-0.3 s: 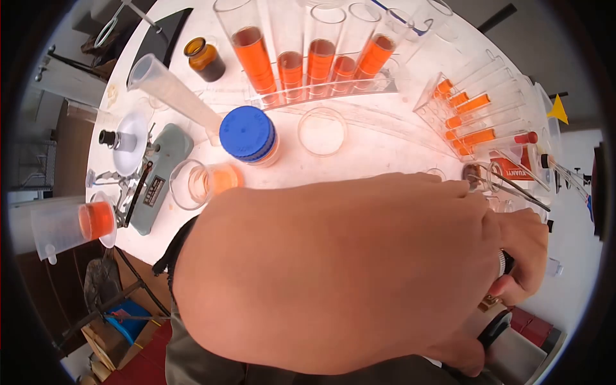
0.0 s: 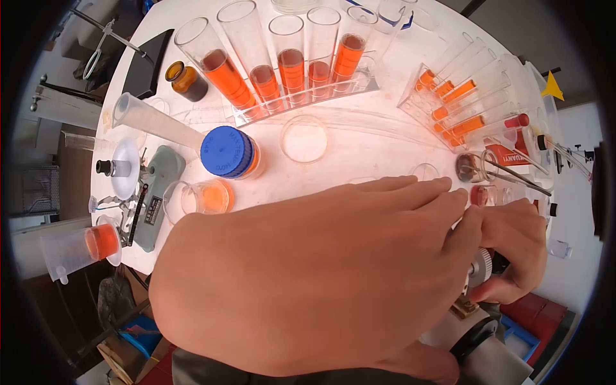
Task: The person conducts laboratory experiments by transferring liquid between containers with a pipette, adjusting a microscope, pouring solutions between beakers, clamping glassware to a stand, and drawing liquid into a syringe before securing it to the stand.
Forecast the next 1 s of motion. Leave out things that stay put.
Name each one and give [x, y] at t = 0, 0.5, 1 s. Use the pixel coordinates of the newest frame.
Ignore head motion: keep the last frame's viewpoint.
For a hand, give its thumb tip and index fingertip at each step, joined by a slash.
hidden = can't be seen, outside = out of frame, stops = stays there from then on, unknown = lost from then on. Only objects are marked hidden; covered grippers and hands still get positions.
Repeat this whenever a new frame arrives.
left hand: [392, 319]/[473, 213] [395, 344]/[474, 210] [377, 339]/[471, 211]

